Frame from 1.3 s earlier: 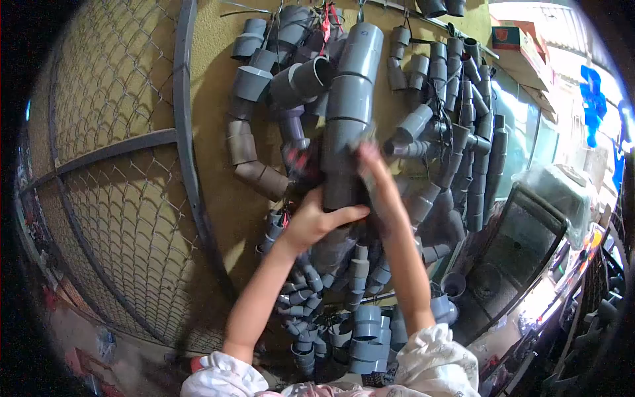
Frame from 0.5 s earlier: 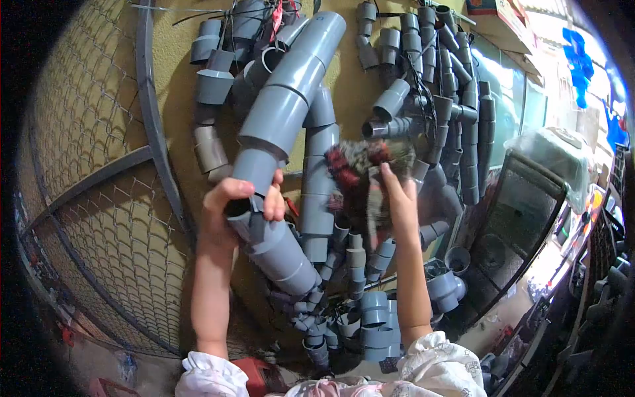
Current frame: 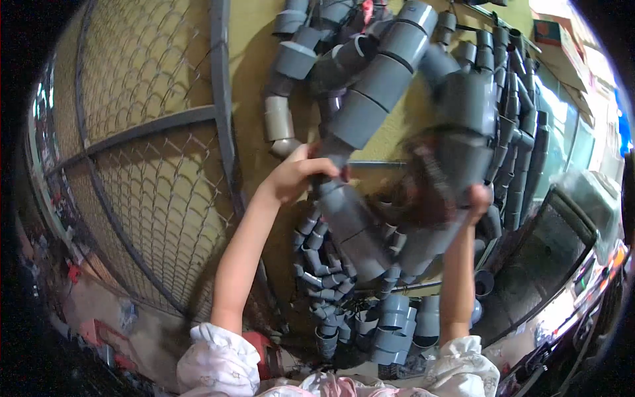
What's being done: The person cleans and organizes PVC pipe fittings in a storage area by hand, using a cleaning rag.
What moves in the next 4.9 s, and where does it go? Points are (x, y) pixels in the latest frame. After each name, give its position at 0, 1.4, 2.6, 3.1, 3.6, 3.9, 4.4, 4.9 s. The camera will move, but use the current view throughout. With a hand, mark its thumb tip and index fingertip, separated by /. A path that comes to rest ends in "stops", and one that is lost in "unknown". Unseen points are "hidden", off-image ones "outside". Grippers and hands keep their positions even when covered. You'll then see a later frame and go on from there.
string of large gray PVC fittings: (397, 149) (388, 181) (381, 168) (386, 165) (391, 167) (401, 180) (396, 168) (396, 172)
dark red and gray cleaning rag: (429, 184) (382, 104) (390, 98) (389, 97) (380, 155) (385, 123) (373, 152) (385, 226)
left hand: (337, 169)/(348, 153) (360, 152)/(406, 168) (362, 158)/(398, 183) (368, 156)/(401, 186) (360, 159)/(396, 165) (377, 162)/(413, 173) (366, 166)/(404, 179) (374, 170)/(400, 171)
right hand: (450, 180)/(434, 167) (381, 119)/(374, 106) (396, 106)/(399, 96) (397, 109)/(397, 99) (389, 180)/(387, 167) (392, 159)/(389, 146) (370, 201)/(376, 168) (360, 270)/(360, 247)

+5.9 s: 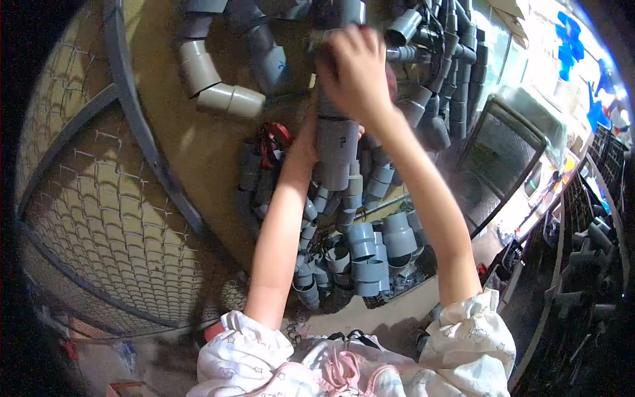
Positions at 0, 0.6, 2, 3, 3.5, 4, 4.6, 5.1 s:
string of large gray PVC fittings: (337, 109) (336, 101) (342, 82) (319, 83) (337, 95) (341, 97) (340, 96) (343, 87)
dark red and gray cleaning rag: (332, 50) (339, 18) (350, 113) (313, 136) (316, 63) (329, 23) (346, 30) (382, 94)
left hand: (310, 89)/(353, 104) (308, 89)/(347, 98) (306, 90)/(344, 100) (278, 95)/(329, 93) (305, 105)/(347, 109) (313, 107)/(345, 106) (311, 110)/(346, 109) (365, 176)/(338, 134)
right hand: (326, 70)/(326, 47) (333, 44)/(321, 27) (366, 131)/(363, 120) (352, 156)/(334, 146) (351, 106)/(336, 88) (348, 54)/(336, 37) (358, 47)/(353, 28) (373, 43)/(356, 48)

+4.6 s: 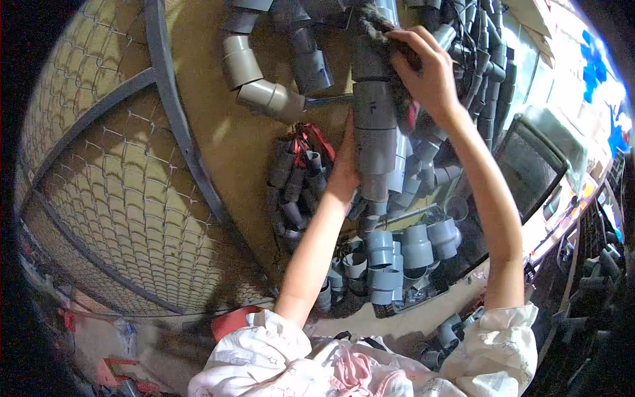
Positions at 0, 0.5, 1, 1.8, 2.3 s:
string of large gray PVC fittings: (377, 104) (383, 96) (402, 101) (369, 82) (375, 97)
dark red and gray cleaning rag: (389, 42) (417, 106) (364, 59) (337, 110) (329, 129)
left hand: (348, 115)/(382, 117) (397, 182)/(374, 140) (402, 197)/(388, 164) (380, 173)/(378, 155) (377, 187)/(378, 170)
right hand: (399, 59)/(396, 40) (411, 55)/(395, 59) (427, 54)/(400, 48) (404, 76)/(370, 87) (411, 74)/(372, 79)

